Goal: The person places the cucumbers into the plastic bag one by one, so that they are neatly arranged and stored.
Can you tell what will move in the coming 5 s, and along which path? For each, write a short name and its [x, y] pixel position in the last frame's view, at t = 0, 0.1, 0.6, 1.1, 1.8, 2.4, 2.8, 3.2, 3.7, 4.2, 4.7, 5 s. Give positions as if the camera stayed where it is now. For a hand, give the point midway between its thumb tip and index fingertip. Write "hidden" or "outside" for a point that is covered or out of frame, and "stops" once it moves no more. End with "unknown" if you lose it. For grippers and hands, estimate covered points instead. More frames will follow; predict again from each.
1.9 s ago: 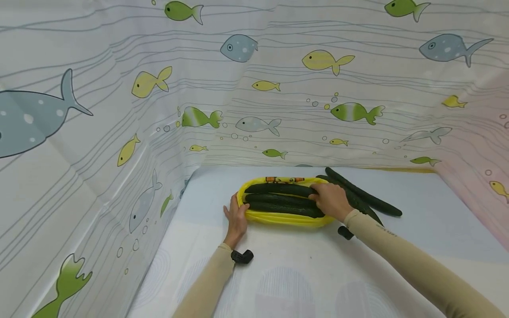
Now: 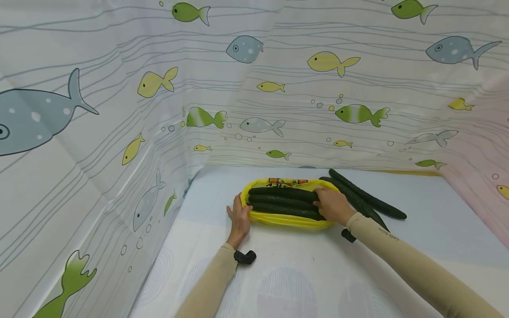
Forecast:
right hand: [310, 199] [310, 200] [311, 200] [307, 205] [305, 206] [338, 195] [371, 197] [388, 203] [385, 209] stops

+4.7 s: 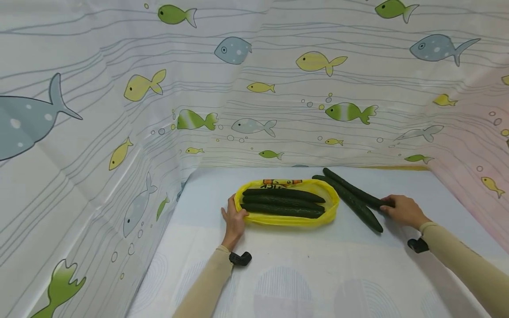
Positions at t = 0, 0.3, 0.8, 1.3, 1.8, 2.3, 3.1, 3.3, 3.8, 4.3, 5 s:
long straight cucumber: [360, 193] [360, 193] [365, 189] [379, 181] [372, 178] [357, 179] [316, 188] [305, 191] [286, 195] [285, 196] [283, 200]
right hand: [380, 207] [379, 206] [385, 195] [404, 187] [398, 183] [385, 182] [343, 187] [336, 189] [314, 194] [306, 194] [302, 203]

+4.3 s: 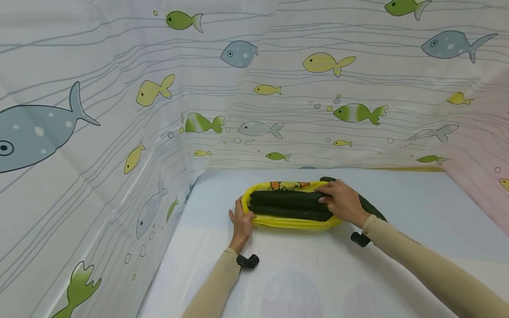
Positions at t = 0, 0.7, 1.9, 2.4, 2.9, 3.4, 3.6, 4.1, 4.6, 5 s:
right hand: [314, 196] [310, 206] [308, 209] [311, 211] [315, 211] [341, 201] [353, 203] [373, 219] [376, 225] [380, 225]

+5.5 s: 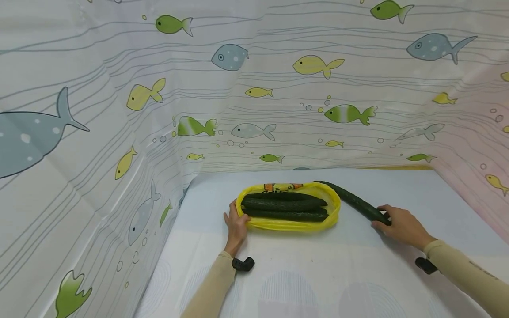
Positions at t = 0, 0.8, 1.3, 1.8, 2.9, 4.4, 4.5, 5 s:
long curved cucumber: [357, 202] [360, 201] [372, 196] [378, 192] [347, 184] [287, 206] stops
right hand: [372, 218] [378, 213] [395, 207] [407, 203] [377, 194] [311, 209] [309, 210] [307, 213]

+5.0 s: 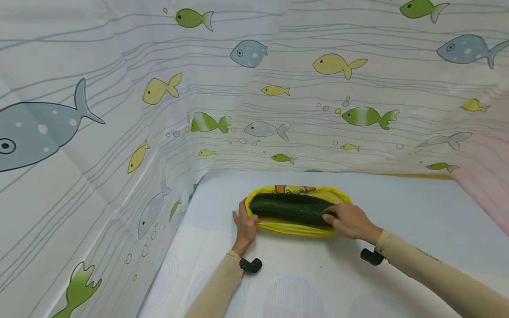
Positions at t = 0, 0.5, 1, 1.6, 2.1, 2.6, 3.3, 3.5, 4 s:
long curved cucumber: [296, 211] [295, 219] stops
right hand: [319, 217] [324, 228] [328, 222] [323, 218] [319, 225] [322, 218] [327, 223] stops

